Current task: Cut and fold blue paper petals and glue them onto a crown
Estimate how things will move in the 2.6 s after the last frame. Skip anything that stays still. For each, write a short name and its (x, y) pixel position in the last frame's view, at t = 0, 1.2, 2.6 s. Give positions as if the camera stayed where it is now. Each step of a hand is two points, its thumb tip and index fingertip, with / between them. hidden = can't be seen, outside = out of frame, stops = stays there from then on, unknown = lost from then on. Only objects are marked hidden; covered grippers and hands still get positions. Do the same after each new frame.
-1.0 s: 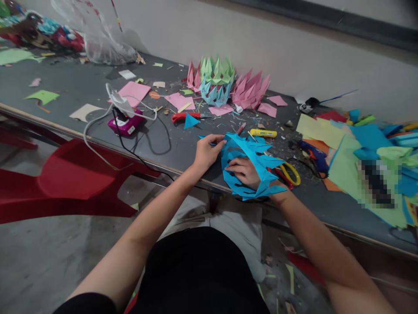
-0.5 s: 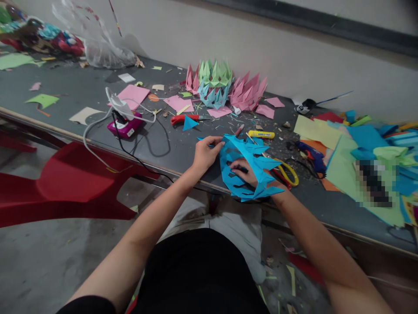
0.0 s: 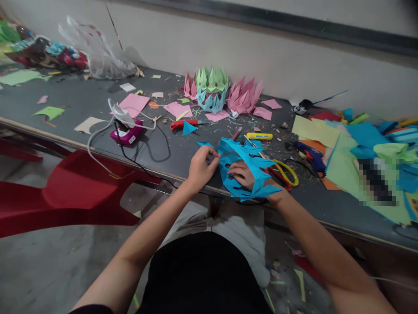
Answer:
blue paper crown: (246, 168) (243, 164) (236, 166)
left hand: (219, 156)/(218, 157) (225, 182)/(226, 172) (213, 179)/(215, 173)
right hand: (232, 176)/(226, 175) (245, 173)/(239, 163) (227, 179)/(219, 174)

